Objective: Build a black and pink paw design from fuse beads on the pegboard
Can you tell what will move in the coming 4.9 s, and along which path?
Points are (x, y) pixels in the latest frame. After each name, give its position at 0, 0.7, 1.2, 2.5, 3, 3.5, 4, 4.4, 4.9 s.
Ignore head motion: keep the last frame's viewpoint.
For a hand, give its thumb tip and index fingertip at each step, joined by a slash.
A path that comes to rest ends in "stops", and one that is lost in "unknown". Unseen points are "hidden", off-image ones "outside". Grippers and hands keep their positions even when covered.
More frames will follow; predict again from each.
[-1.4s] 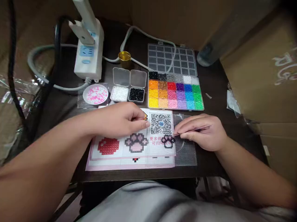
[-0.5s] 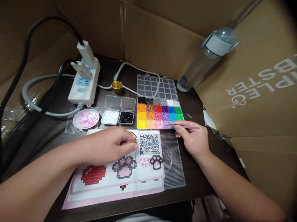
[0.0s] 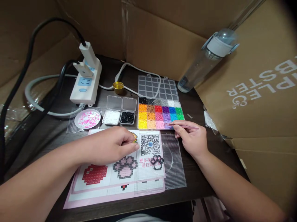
pink metal tweezers: (181, 125) (181, 125) (181, 126) (183, 124) (181, 146) (178, 149) stops
right hand: (173, 124)/(170, 123) (172, 125)/(170, 124) (172, 124)/(170, 123) (173, 123)/(171, 123) (169, 150)/(167, 151) (166, 155)/(165, 157) stops

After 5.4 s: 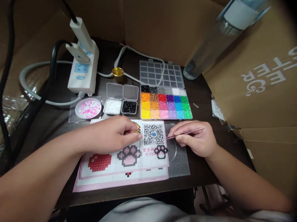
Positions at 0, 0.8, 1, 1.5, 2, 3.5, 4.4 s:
pink metal tweezers: (185, 133) (185, 114) (185, 114) (187, 113) (188, 138) (183, 139) (183, 138)
right hand: (173, 136)/(171, 137) (176, 113)/(173, 112) (176, 113)/(173, 113) (177, 111)/(174, 112) (176, 145)/(175, 147) (170, 146)/(169, 147) (171, 145)/(170, 147)

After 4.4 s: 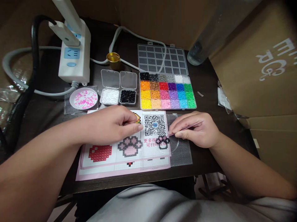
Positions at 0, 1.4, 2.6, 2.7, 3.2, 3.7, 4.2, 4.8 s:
pink metal tweezers: (186, 128) (196, 109) (188, 102) (189, 103) (187, 103) (190, 102) (190, 127) (186, 128)
right hand: (173, 135)/(171, 137) (187, 111)/(184, 109) (178, 101)/(175, 102) (178, 102)/(175, 102) (177, 102)/(174, 101) (179, 101)/(176, 102) (176, 134)/(176, 135) (171, 134)/(170, 136)

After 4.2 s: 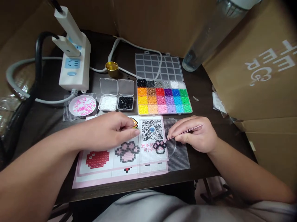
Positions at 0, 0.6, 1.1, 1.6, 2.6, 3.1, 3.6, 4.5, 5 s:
pink metal tweezers: (185, 132) (182, 133) (181, 132) (181, 132) (182, 132) (193, 108) (184, 104) stops
right hand: (172, 139)/(172, 140) (168, 139)/(167, 141) (168, 139)/(166, 141) (168, 139)/(167, 141) (168, 140)/(167, 140) (182, 109)/(179, 108) (174, 104)/(171, 104) stops

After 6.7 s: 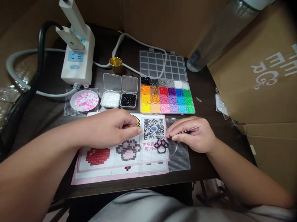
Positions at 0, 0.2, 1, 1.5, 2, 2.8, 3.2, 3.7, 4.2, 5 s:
pink metal tweezers: (183, 131) (183, 131) (184, 131) (205, 113) (203, 107) (197, 106) (191, 105) (187, 107) (186, 108) (193, 124)
right hand: (169, 138)/(168, 140) (169, 137)/(168, 140) (170, 137)/(168, 140) (200, 117)/(197, 117) (193, 107)/(190, 106) (187, 104)/(184, 104) (180, 104)/(177, 102) (177, 106)/(173, 105) (176, 107)/(173, 106) (181, 126)/(180, 127)

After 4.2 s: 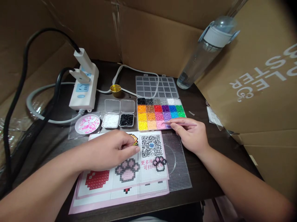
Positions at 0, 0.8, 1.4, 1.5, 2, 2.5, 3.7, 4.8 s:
pink metal tweezers: (180, 124) (187, 140) (182, 150) (182, 150) (182, 150) (182, 149) (180, 125) (181, 148)
right hand: (171, 123)/(168, 123) (176, 143)/(176, 144) (171, 158)/(170, 159) (172, 157)/(170, 159) (171, 158)/(169, 159) (172, 158)/(170, 158) (170, 125)/(167, 123) (171, 156)/(170, 157)

